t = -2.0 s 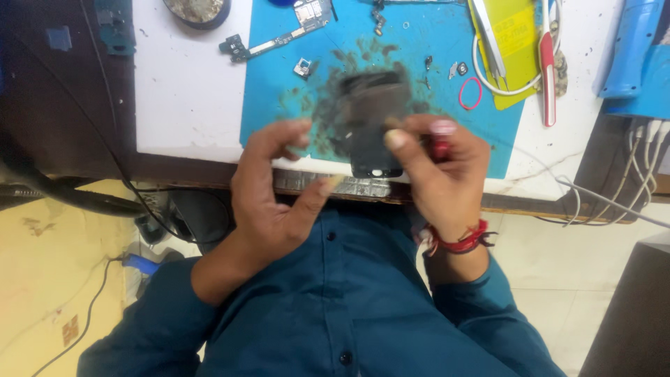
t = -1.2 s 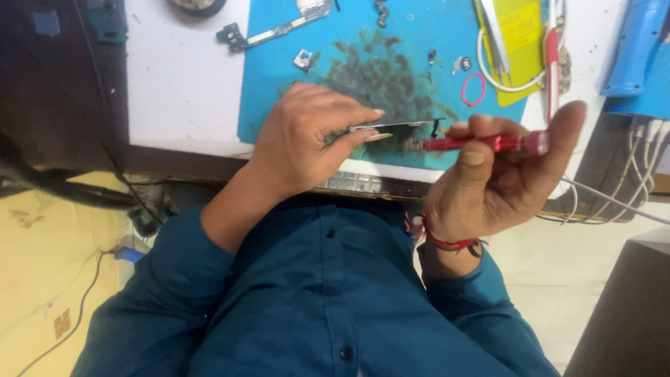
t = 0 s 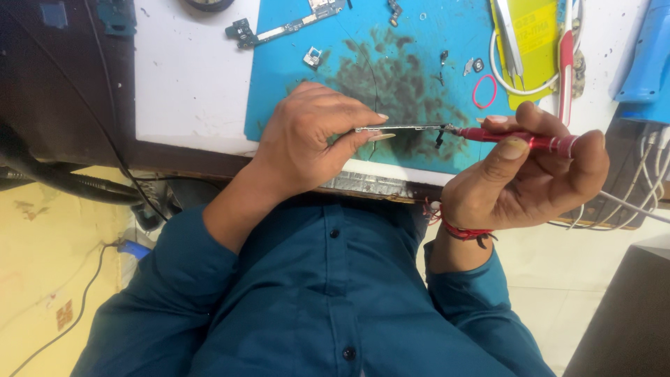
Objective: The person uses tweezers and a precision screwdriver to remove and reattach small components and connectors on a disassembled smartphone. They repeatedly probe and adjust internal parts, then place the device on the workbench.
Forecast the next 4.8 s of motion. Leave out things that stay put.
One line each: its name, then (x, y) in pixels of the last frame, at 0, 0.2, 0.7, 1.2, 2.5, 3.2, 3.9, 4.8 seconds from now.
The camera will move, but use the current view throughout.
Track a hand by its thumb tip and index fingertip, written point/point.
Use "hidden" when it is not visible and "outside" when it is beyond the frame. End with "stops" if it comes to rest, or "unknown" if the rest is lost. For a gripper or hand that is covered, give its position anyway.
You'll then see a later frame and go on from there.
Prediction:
red precision screwdriver: (508, 139) (502, 143) (492, 149) (486, 140) (478, 145) (520, 119) (484, 121) (393, 117)
black phone display assembly: (393, 130) (392, 130) (392, 131) (392, 127) (386, 130) (381, 125) (372, 132) (360, 130)
silver metal display backplate: hidden hidden hidden hidden hidden (384, 126) (380, 134) (358, 130)
left hand: (372, 137)/(379, 122) (371, 137)/(381, 122) (371, 137)/(379, 122) (369, 135)/(380, 118) (366, 137)/(375, 123) (364, 128)/(365, 111) (377, 123)/(374, 114) (326, 129)/(331, 110)
right hand: (515, 143)/(596, 140) (497, 144)/(574, 149) (485, 148)/(528, 147) (488, 155)/(513, 139) (483, 165)/(522, 151) (543, 127)/(609, 118) (496, 127)/(556, 115) (386, 120)/(394, 87)

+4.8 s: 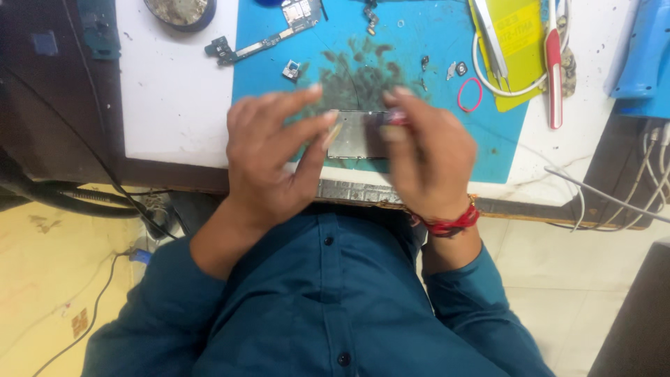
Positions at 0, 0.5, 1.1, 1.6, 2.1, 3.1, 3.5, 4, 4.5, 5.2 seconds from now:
red precision screwdriver: (396, 119) (363, 93) (463, 152) (518, 154) (521, 159) (500, 136) (471, 137) (474, 159) (477, 153) (471, 148)
black phone display assembly: (361, 135) (365, 127) (395, 139) (376, 142) (379, 143) (399, 149) (372, 153) (370, 151) (378, 155) (384, 159)
silver metal display backplate: (359, 135) (359, 126) hidden hidden (379, 144) (404, 148) (375, 153) (373, 151) (381, 154) (392, 165)
left hand: (326, 135)/(329, 114) (317, 149)/(316, 132) (379, 150)/(382, 130) (366, 148)/(370, 136) (374, 143)/(364, 93) (380, 184)/(378, 104) (368, 191)/(364, 124) (372, 181)/(360, 131) (376, 186)/(368, 142) (384, 186)/(378, 141)
right hand: (389, 123)/(396, 88) (353, 133)/(369, 87) (414, 150)/(420, 129) (513, 147)/(509, 132) (531, 168)/(529, 139) (469, 132)/(471, 123) (450, 138)/(444, 128) (441, 159)/(433, 137) (446, 149)/(437, 136) (435, 158)/(447, 158)

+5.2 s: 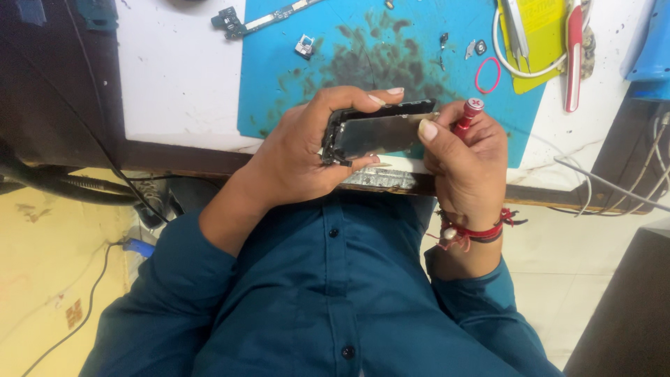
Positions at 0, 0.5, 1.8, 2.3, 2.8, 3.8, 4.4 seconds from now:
red precision screwdriver: (467, 117) (523, 120) (540, 163) (460, 131) (409, 126) (427, 137) (419, 118)
black phone display assembly: (377, 126) (354, 125) hidden hidden hidden hidden hidden
silver metal display backplate: (385, 134) (429, 123) (483, 119) (402, 120) (387, 130) (390, 136) (392, 134)
left hand: (376, 157)/(370, 106) (376, 156)/(371, 93) outside (168, 86)/(139, 23) outside outside outside
right hand: (429, 128)/(442, 129) (508, 125)/(491, 133) (516, 151)/(519, 150) (420, 132)/(444, 105) (389, 144)/(402, 108) (402, 137)/(422, 122) (395, 151)/(415, 108)

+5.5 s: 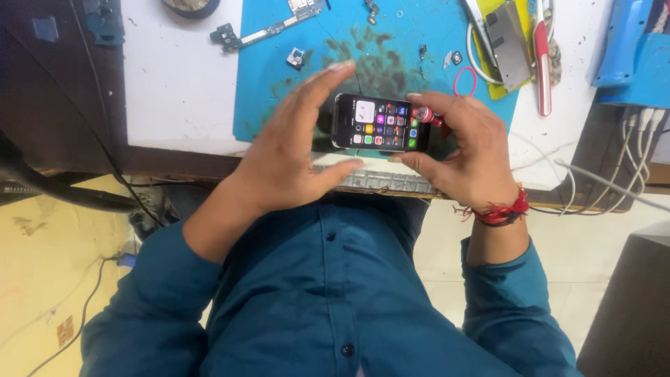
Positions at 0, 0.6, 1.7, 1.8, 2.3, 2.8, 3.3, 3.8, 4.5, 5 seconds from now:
red precision screwdriver: (429, 117) (435, 117) (429, 113) (427, 112) (420, 113) (420, 116) (506, 58) (452, 70) (394, 99) (412, 84)
smartphone body with battery: (382, 125) (391, 114) (386, 117) (386, 118) (379, 116) (390, 119) (389, 117) (391, 116) (367, 115) (385, 112)
phone display with purple backing film: (382, 124) (391, 113) (386, 115) (386, 116) (379, 115) (390, 117) (391, 113) (350, 110) (368, 106) (354, 110)
left hand: (360, 166)/(348, 70) (363, 168)/(314, 68) (314, 85)/(282, 34) unknown
right hand: (397, 161)/(414, 99) (393, 151)/(430, 93) (394, 150)/(425, 96) (395, 152)/(422, 94) (394, 151)/(416, 91) (396, 146)/(415, 96) (467, 68)/(463, 56) (424, 82)/(430, 86) (392, 110)/(392, 95) (401, 104)/(399, 92)

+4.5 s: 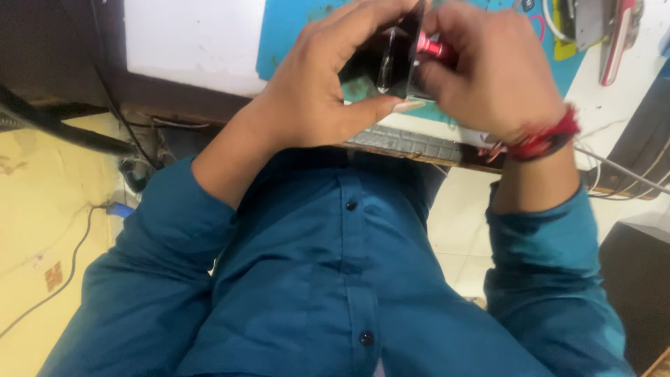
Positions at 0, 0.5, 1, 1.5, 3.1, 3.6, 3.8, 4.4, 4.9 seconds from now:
red precision screwdriver: (433, 48) (462, 30) (440, 43) (439, 32) (461, 72) (525, 54) (553, 46) (633, 23) (480, 48)
silver metal display backplate: (591, 19) (591, 19) (591, 19) (591, 19) (591, 19) (591, 19) (591, 19) (502, 44) (435, 62)
smartphone body with battery: (403, 65) (431, 65) (419, 66) (416, 59) (437, 68) hidden hidden hidden (662, 12)
phone display with purple backing film: (412, 50) (394, 53) (389, 50) (393, 53) (296, 33) (420, 64) (408, 53) (413, 65) (387, 65)
left hand: (394, 102)/(401, 9) (399, 95)/(401, 27) (394, 86)/(394, 30) (402, 92)/(410, 26) (282, 12)/outside (412, 65)/(422, 34) (402, 50)/(412, 13) (313, 54)/(309, 19) (361, 116)/(348, 22)
right hand: (429, 63)/(433, 43) (444, 55)/(444, 39) (426, 62)/(434, 38) (417, 68)/(430, 48) (432, 108)/(458, 62) unknown

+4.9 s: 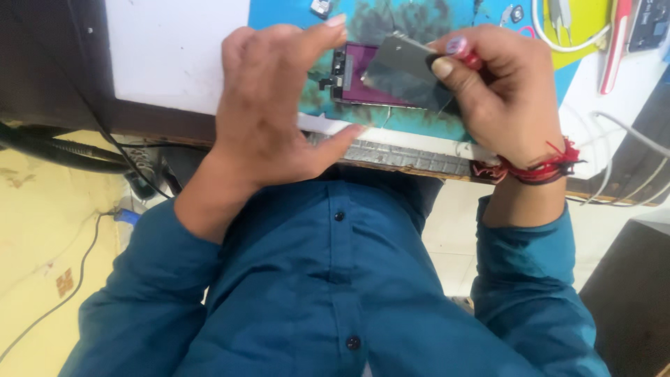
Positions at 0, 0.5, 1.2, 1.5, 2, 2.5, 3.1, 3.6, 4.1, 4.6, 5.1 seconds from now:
red precision screwdriver: (464, 52) (443, 42) (434, 35) (442, 28) (432, 117) (413, 128) (412, 124) (410, 117) (403, 120) (414, 121) (431, 108)
silver metal display backplate: (410, 73) (393, 71) (390, 70) (392, 64) (393, 68) (389, 67) (389, 65) (385, 64) (383, 66) (393, 60) (398, 61)
phone display with purple backing film: (366, 75) (359, 82) (350, 71) (348, 70) (369, 54) (384, 67) (384, 65) (381, 64) (383, 68) (390, 63) (393, 63)
left hand: (349, 123)/(326, 37) (354, 115)/(331, 21) (342, 107)/(329, 24) (358, 107)/(336, 17) (365, 122)/(336, 13) (346, 108)/(329, 22) (342, 104)/(335, 26) (341, 104)/(335, 30) (344, 108)/(348, 69) (359, 108)/(360, 74) (365, 99)/(374, 71)
right hand: (448, 59)/(448, 54) (421, 54)/(419, 47) (416, 47)/(412, 39) (424, 39)/(423, 35) (424, 93)/(422, 73) (407, 104)/(406, 84) (410, 108)/(404, 85) (410, 105)/(402, 85) (402, 110)/(396, 84) (411, 106)/(412, 75) (426, 88)/(433, 65)

